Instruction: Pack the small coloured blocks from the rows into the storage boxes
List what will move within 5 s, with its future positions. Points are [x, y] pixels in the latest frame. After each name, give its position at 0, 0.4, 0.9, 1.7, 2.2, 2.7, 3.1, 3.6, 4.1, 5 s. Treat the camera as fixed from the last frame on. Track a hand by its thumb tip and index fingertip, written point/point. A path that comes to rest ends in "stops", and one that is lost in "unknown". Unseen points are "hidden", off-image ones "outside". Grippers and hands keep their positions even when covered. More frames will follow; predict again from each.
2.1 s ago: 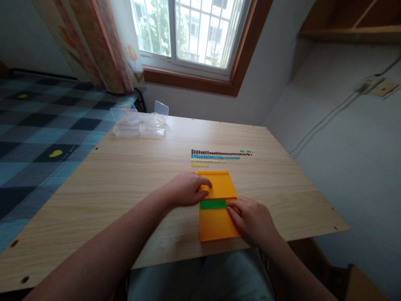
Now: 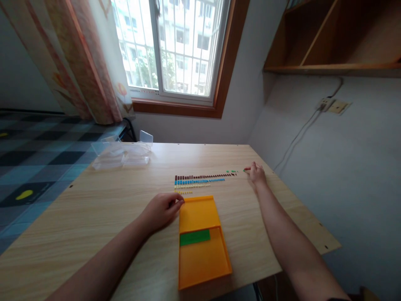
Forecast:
small green block: [244, 172] [244, 171] [244, 171] [218, 237] [207, 259] [210, 256] [210, 256] [210, 256] [210, 260] [212, 234]
left hand: [182, 202]/[182, 207] [182, 201]/[182, 207] [184, 204]/[184, 209] [192, 225]/[193, 221] [192, 226]/[191, 223] [192, 226]/[191, 224] [192, 227]/[191, 225] [193, 227]/[192, 225] [193, 229]/[185, 231] [188, 235]/[191, 231]
right hand: [252, 161]/[245, 169] [244, 169]/[245, 167] [244, 168]/[246, 168] [219, 241]/[219, 237] [213, 260]/[213, 267] [216, 242]/[216, 249] [214, 255]/[221, 258] [215, 251]/[215, 256] [214, 261]/[220, 258] [219, 234]/[224, 241]

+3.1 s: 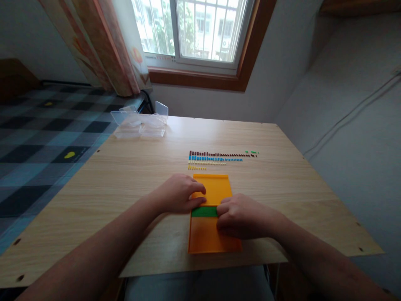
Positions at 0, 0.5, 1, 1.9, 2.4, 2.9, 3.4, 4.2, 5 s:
small green block: [219, 229] [219, 229] [219, 233] [222, 210] [223, 210] [223, 210] [223, 208] stops
left hand: [203, 200]/[202, 198] [203, 201]/[202, 199] [203, 203]/[196, 203] [198, 207]/[202, 204] [199, 207]/[202, 204] [198, 208]/[202, 204] [198, 207]/[202, 204] [202, 194]/[201, 191] [188, 166]/[187, 168]
right hand: [222, 228]/[229, 232] [224, 226]/[224, 230] [222, 234]/[228, 233] [229, 211]/[234, 218] [232, 212]/[234, 219] [234, 215]/[237, 222] [231, 212]/[236, 219] [262, 152]/[255, 149] [247, 152]/[244, 150]

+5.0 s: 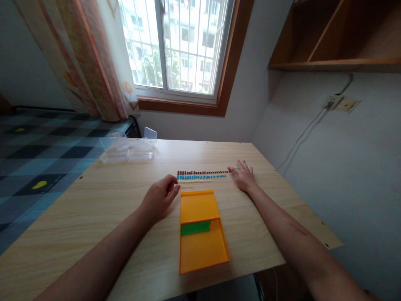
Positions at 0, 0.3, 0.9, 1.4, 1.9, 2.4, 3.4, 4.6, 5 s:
small green block: hidden hidden [246, 166] [245, 167] [224, 208] [213, 241] [214, 242] [212, 224] [212, 224]
left hand: [178, 186]/[176, 188] [179, 187]/[177, 190] [180, 188]/[179, 190] [181, 191]/[181, 192] [194, 217]/[198, 212] [194, 221]/[198, 216] [194, 221]/[195, 224] stops
right hand: [231, 169]/[228, 167] [237, 162]/[233, 162] [250, 164]/[249, 164] [246, 165]/[247, 166] [226, 209]/[225, 210] [216, 243]/[217, 249] [220, 242]/[217, 249] [218, 227]/[214, 231] [217, 227]/[213, 231]

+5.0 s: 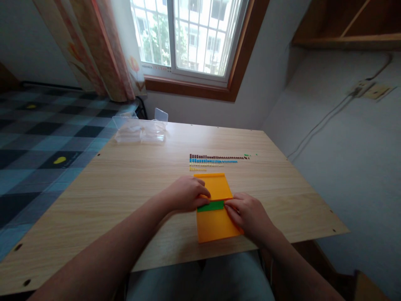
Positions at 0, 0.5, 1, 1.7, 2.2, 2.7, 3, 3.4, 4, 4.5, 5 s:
small green block: hidden hidden [256, 153] [255, 154] [257, 157] [233, 209] [225, 208] [225, 209] [223, 206] stops
left hand: [206, 201]/[208, 201] [206, 200]/[208, 202] [207, 192]/[206, 195] [204, 185]/[202, 191] [205, 190]/[204, 194] [206, 199]/[208, 197] [205, 199]/[206, 200] stops
right hand: [228, 206]/[224, 210] [232, 204]/[228, 206] [263, 155]/[261, 155] [255, 153]/[258, 153] [257, 154]/[258, 157] [236, 209]/[232, 211] [228, 209]/[225, 212] [230, 211]/[227, 214] [226, 207]/[224, 209] stops

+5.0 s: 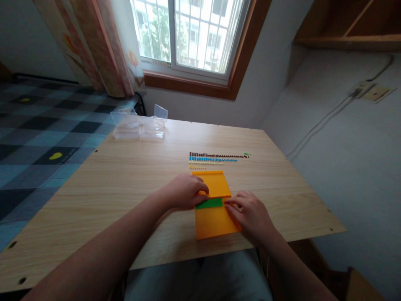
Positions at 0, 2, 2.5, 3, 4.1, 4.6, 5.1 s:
small green block: hidden hidden [251, 150] [251, 150] [254, 157] [258, 154] [230, 205]
right hand: [228, 204]/[225, 206] [250, 148]/[245, 150] [258, 146]/[249, 150] [254, 151]/[251, 148] [253, 157]/[254, 157] [257, 155]/[257, 156] [229, 208]/[227, 211]

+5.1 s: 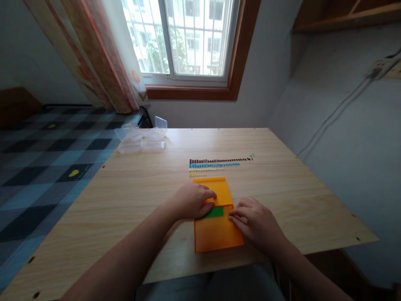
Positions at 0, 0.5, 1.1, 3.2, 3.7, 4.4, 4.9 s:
small green block: [229, 216] [226, 214] [223, 210] hidden hidden hidden hidden
small green block: hidden hidden hidden [255, 153] [254, 153] [262, 166] [228, 218]
right hand: [231, 217]/[229, 220] [232, 215]/[228, 218] [231, 213]/[226, 214] [259, 153]/[253, 150] [256, 154]/[253, 153] [262, 165]/[261, 166] [231, 218]/[228, 222]

